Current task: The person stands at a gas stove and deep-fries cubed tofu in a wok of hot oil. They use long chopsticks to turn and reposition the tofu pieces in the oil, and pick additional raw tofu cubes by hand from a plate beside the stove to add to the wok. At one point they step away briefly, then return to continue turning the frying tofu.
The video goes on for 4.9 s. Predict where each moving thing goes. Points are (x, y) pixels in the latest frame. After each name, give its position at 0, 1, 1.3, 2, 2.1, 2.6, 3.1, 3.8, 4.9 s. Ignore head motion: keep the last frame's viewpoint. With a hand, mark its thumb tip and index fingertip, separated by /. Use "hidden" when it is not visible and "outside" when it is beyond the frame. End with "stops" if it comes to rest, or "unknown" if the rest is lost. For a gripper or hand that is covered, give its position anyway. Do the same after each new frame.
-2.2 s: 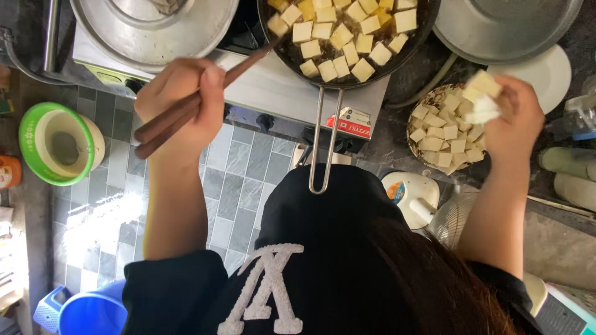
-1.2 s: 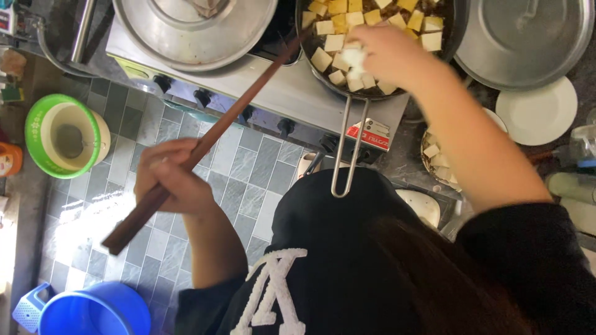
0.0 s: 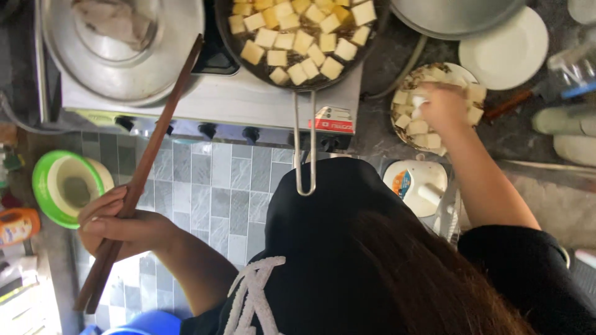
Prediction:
long wooden chopsticks: (144, 169) (132, 154) (160, 126) (150, 171) (148, 177) (175, 172) (218, 140) (206, 141) (225, 135)
tofu cube: hidden hidden hidden hidden hidden hidden (425, 68) (323, 47) (324, 63)
left hand: (89, 223)/(118, 214) (108, 144)/(126, 152) (152, 125)/(155, 132) (103, 209)/(126, 202) (104, 212)/(126, 205) (136, 190)/(152, 185) (210, 130)/(215, 133) (180, 144)/(191, 148) (190, 168)/(198, 167)
right hand: (423, 107)/(417, 92) (335, 45)/(317, 31) (496, 86)/(495, 68) (421, 88)/(439, 79) (414, 87)/(442, 72) (415, 87)/(430, 83) (425, 81)/(434, 67) (336, 47)/(327, 38) (428, 88)/(437, 88)

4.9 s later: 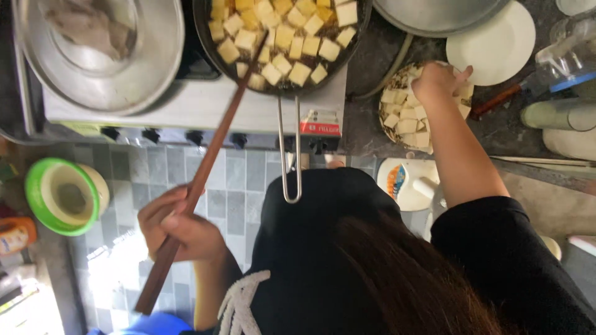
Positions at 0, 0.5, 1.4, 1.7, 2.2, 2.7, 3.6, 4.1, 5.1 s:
long wooden chopsticks: (203, 173) (261, 146) (236, 146) (215, 154) (214, 145) (218, 151) (263, 163) (275, 153) (206, 166)
tofu cube: hidden (429, 84) (323, 47) stops
left hand: (167, 216)/(178, 207) (261, 158)/(256, 158) (238, 165)/(231, 164) (205, 168)/(204, 167) (192, 153)/(200, 145) (184, 171)/(197, 161) (250, 196)/(246, 196) (283, 200)/(277, 186) (164, 203)/(168, 190)
right hand: (417, 89)/(426, 88) (440, 96)/(446, 76) (329, 48)/(315, 38) (453, 81)/(443, 50) (494, 204)/(489, 180) (464, 169)/(463, 152) (458, 164)/(455, 139) (446, 145)/(450, 126) (436, 95)/(430, 79)

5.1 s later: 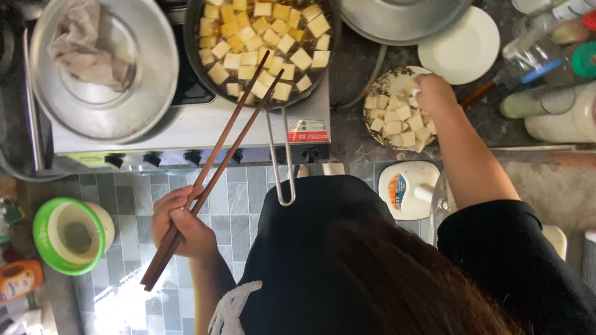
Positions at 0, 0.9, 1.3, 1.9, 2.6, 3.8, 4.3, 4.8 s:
long wooden chopsticks: (212, 172) (249, 99) (245, 99) (266, 100) (227, 132) (246, 130) (235, 139) (253, 126)
tofu cube: (411, 87) (357, 16) (283, 9) (319, 16) (319, 16) hidden hidden hidden
tofu cube: hidden hidden hidden hidden hidden (321, 42) (322, 55) (322, 55)
left hand: (177, 209)/(179, 198) (245, 99)/(243, 97) (241, 107)/(238, 105) (259, 116)/(259, 112) (207, 192)/(206, 183) (241, 152)/(235, 150) (226, 155)/(223, 154) (233, 144)/(233, 142)
right hand: (421, 93)/(414, 79) (381, 19)/outside (305, 16)/(294, 13) (495, 66)/(486, 43) (443, 89)/(441, 76) (326, 44)/(317, 29) (429, 19)/outside (473, 152)/(469, 135)

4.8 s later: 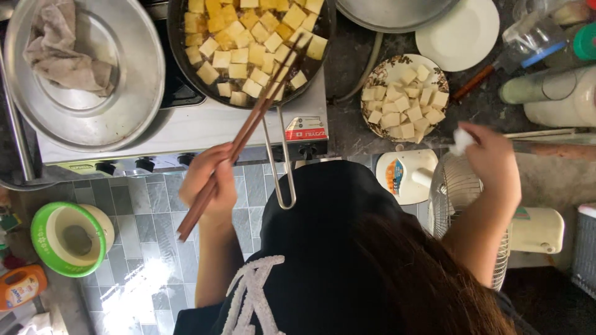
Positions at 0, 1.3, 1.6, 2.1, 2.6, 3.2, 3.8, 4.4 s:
long wooden chopsticks: (244, 135) (214, 174) (202, 175) (180, 165) (198, 159) (203, 167) (206, 169) (206, 150)
tofu cube: hidden hidden hidden (398, 52) hidden hidden (283, 45) (315, 61)
left hand: (224, 157)/(224, 153) (182, 197)/(185, 191) (175, 197)/(180, 190) (157, 163)/(166, 157) (172, 162)/(179, 157) (182, 170)/(187, 166) (190, 172)/(192, 167) (182, 150)/(188, 148)
right hand: (468, 140)/(463, 123) (434, 103)/(435, 89) (451, 97)/(451, 89) (428, 49)/(422, 43) (419, 63)/(423, 63) (421, 58)/(423, 44) (300, 54)/(284, 41) (478, 56)/(390, 75)

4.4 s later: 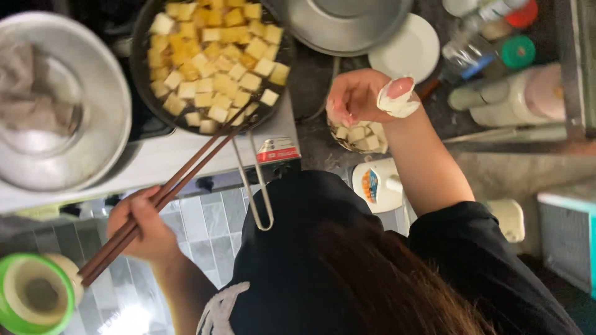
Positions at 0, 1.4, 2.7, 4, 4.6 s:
left hand: (141, 198)/(148, 194) (128, 199)/(130, 199) (140, 201)/(144, 198) (136, 211)/(140, 208) (136, 208)/(142, 206)
right hand: (408, 85)/(338, 105) (433, 120)/(421, 122) (392, 118)/(401, 100) (430, 128)/(394, 102) (428, 123)/(401, 109)

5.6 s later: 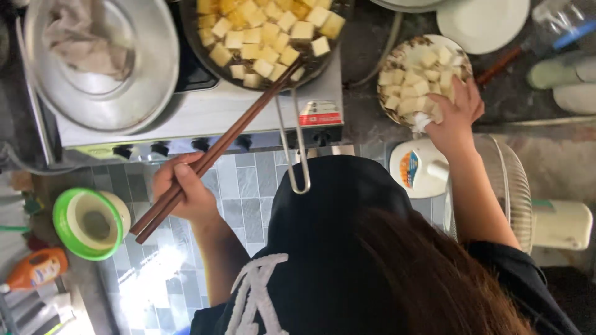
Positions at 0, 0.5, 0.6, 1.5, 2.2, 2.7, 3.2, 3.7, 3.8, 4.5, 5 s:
long wooden chopsticks: (218, 151) (155, 184) (151, 196) (189, 144) (205, 160) (226, 158) (202, 167) (169, 183) (164, 190) (169, 156) (186, 159)
tofu cube: (430, 105) (274, 32) (276, 33) (321, 47) (321, 47) (321, 47) (321, 47) hidden hidden hidden hidden
tofu cube: hidden hidden hidden hidden hidden (422, 90) (407, 52) (277, 62) (264, 82) stops
left hand: (182, 164)/(188, 158) (111, 218)/(116, 213) (100, 231)/(107, 225) (150, 149)/(161, 147) (156, 176)/(168, 173) (198, 168)/(208, 164) (162, 184)/(176, 177) (135, 192)/(153, 183) (129, 204)/(148, 194) (150, 161)/(159, 159) (165, 173)/(176, 163)
right hand: (423, 120)/(427, 99) (293, 60)/(280, 42) (300, 60)/(277, 32) (425, 136)/(431, 108) (437, 104)/(420, 88) (423, 102)/(421, 82) (420, 65)/(421, 46) (298, 57)/(280, 49) (302, 48)/(284, 33) (417, 165)/(406, 133) (355, 162)/(339, 133)

